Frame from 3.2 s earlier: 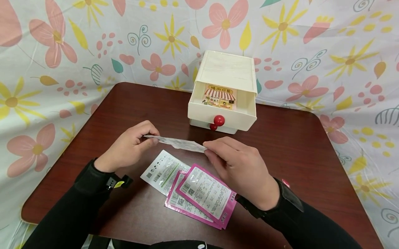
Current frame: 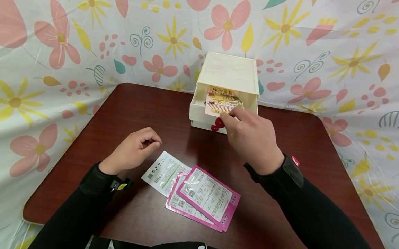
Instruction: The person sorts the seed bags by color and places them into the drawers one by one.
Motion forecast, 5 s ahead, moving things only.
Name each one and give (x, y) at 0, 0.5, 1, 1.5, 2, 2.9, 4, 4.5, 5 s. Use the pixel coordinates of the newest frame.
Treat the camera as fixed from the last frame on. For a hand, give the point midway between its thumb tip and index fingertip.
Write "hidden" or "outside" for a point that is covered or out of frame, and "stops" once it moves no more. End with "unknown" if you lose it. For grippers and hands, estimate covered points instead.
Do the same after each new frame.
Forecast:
yellow seed bag with striped awning picture: (223, 104) (220, 101) (222, 98) (222, 97) (228, 94) stops
cream top drawer with red knob: (223, 112) (223, 112) (223, 112) (223, 112) (223, 112) (223, 112) (225, 111) (226, 105) (226, 99)
left hand: (166, 146) (166, 146) (166, 146) (166, 146) (171, 139) (187, 90) (206, 81) stops
right hand: (229, 117) (230, 112) (231, 114) (231, 112) (232, 114) (228, 127) (227, 124) (229, 115) (230, 109)

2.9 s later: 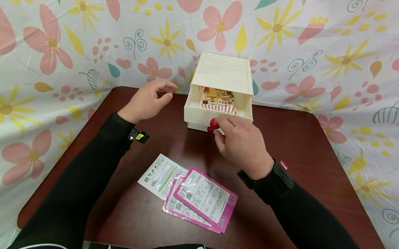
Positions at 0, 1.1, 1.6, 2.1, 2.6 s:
cream top drawer with red knob: (218, 113) (219, 112) (220, 105) (220, 100) (220, 97)
left hand: (180, 92) (200, 82) (199, 82) stops
right hand: (221, 128) (221, 125) (223, 115) (224, 109) (224, 105)

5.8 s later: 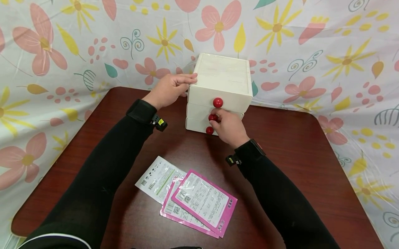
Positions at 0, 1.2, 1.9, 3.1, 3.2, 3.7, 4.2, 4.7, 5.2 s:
cream middle drawer with red knob: (215, 116) (215, 116) (215, 118) (214, 121) (214, 121) (214, 123) (214, 125) stops
right hand: (217, 118) (218, 119) (218, 122) (217, 131) (217, 131) (216, 136) (215, 141) (215, 144) (214, 145)

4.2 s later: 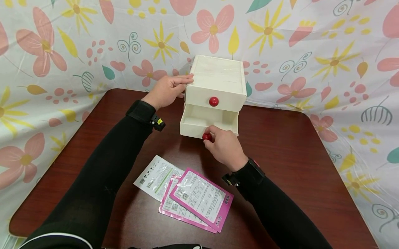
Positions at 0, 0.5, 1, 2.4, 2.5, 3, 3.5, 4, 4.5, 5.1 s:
left hand: (196, 82) (197, 82) (197, 82) (196, 81) (192, 79) (168, 113) (176, 166) (184, 186) (187, 191) (185, 185)
right hand: (211, 139) (211, 142) (210, 143) (226, 160) (229, 163) (239, 170) (243, 180) (236, 191) (229, 195) (223, 191)

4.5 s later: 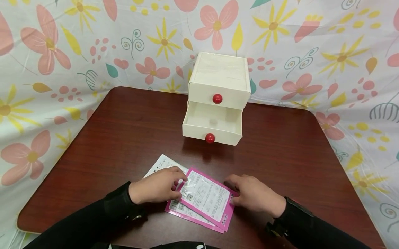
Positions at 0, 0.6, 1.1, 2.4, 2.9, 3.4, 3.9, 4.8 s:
pink seed bag: (206, 196) (204, 192) (206, 192) (206, 190) (205, 187) (204, 185) (202, 177) (203, 168)
left hand: (190, 189) (188, 183) (191, 186) (195, 186) (193, 183) (190, 177) (185, 170) (183, 162)
right hand: (233, 193) (227, 189) (233, 195) (224, 193) (225, 191) (224, 188) (224, 181) (229, 170)

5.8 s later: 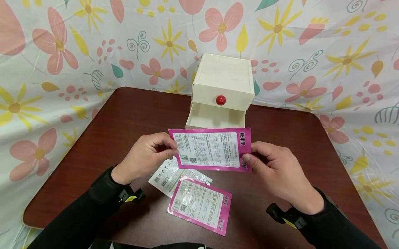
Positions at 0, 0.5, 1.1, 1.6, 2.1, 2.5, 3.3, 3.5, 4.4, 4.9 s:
pink seed bag: (211, 149) (224, 143) (237, 138) (229, 138) (223, 135) (218, 136) (212, 131) (211, 131) (210, 125) (212, 119)
left hand: (183, 152) (181, 150) (174, 141) (172, 133) (171, 134) unknown
right hand: (248, 157) (263, 151) (279, 152) (260, 151) (244, 149) (236, 149) (226, 146) (225, 145) (223, 138) (224, 135)

